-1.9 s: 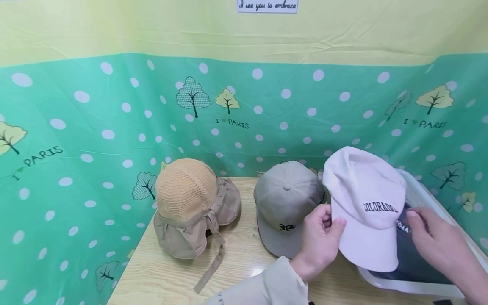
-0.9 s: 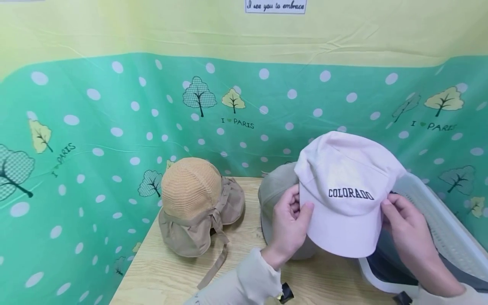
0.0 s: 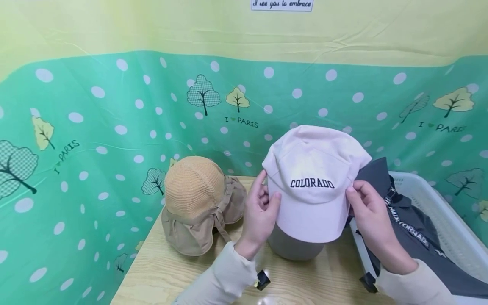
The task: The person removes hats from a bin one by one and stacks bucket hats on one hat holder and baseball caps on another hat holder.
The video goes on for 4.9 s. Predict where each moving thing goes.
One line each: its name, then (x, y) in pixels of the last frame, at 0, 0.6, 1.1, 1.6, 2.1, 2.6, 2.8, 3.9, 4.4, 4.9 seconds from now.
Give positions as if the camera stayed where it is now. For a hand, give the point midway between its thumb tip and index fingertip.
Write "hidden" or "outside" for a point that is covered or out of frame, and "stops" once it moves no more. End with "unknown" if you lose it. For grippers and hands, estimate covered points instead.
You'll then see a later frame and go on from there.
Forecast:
white Colorado baseball cap: (314, 181) (304, 188) (300, 196) (297, 207) (297, 211) stops
left hand: (271, 182) (268, 190) (266, 198) (263, 209) (266, 215) (266, 217) (267, 221) (265, 229) (282, 238) (310, 251)
right hand: (347, 190) (335, 198) (329, 206) (323, 222) (322, 224) (322, 224) (322, 224) (323, 239) (320, 254) (340, 255)

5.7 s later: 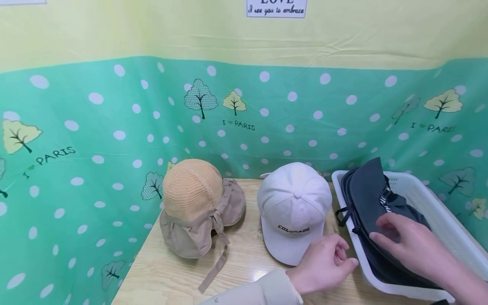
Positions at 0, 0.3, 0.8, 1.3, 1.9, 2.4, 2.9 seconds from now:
dark gray bucket hat with lettered band: (393, 213) (393, 213) (393, 213) (389, 212) (390, 205) (391, 200) (382, 206)
left hand: (352, 258) (359, 256) (359, 257) (360, 256) (361, 257) (358, 250) (373, 234)
right hand: (373, 232) (379, 228) (376, 236) (377, 237) (389, 227) (407, 236) (391, 246)

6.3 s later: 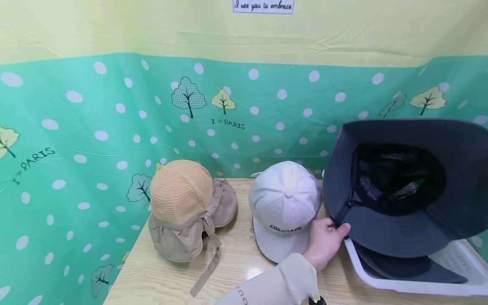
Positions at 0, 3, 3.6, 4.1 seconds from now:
dark gray bucket hat with lettered band: (406, 186) (417, 208) (399, 208) (347, 211)
left hand: (347, 230) (333, 220) (310, 219) (266, 210)

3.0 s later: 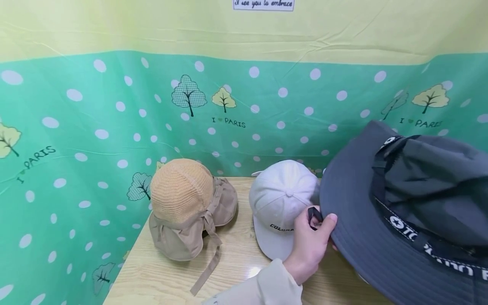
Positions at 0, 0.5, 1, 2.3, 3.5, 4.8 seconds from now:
dark gray bucket hat with lettered band: (419, 208) (401, 208) (348, 211) (252, 208) (189, 209) (183, 201)
left hand: (334, 220) (310, 218) (266, 209) (179, 202) (121, 207) (128, 214)

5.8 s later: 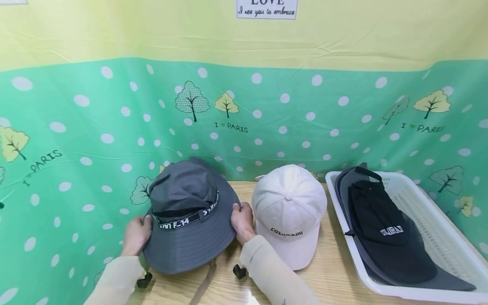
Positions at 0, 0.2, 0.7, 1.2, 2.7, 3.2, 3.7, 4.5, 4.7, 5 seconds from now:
left hand: (140, 224) (142, 225) (143, 227) (142, 227) (141, 224) (158, 231) (210, 246) (283, 259) (299, 262) (319, 264)
right hand: (232, 208) (232, 209) (232, 214) (231, 213) (235, 234) (243, 256) (287, 266) (325, 243) (341, 233) (364, 220)

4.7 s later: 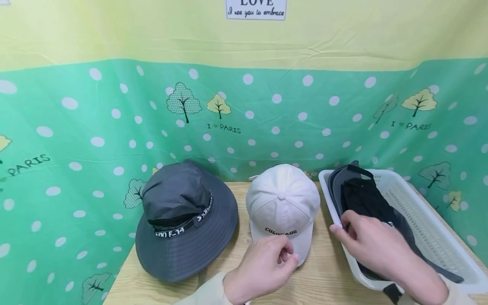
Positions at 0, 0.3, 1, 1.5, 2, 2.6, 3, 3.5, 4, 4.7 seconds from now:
black Colorado baseball cap: (371, 206) (371, 206) (371, 206) (369, 223) (371, 223) (382, 219) (384, 212) (373, 206) hidden (343, 196)
left hand: (292, 260) (311, 262) (346, 254) (347, 253) (349, 255) (349, 254) (349, 254) (346, 251) (339, 231) (324, 212)
right hand: (333, 230) (355, 218) (378, 207) (373, 202) (376, 205) (400, 194) (412, 183) (417, 178) (404, 182) (398, 205)

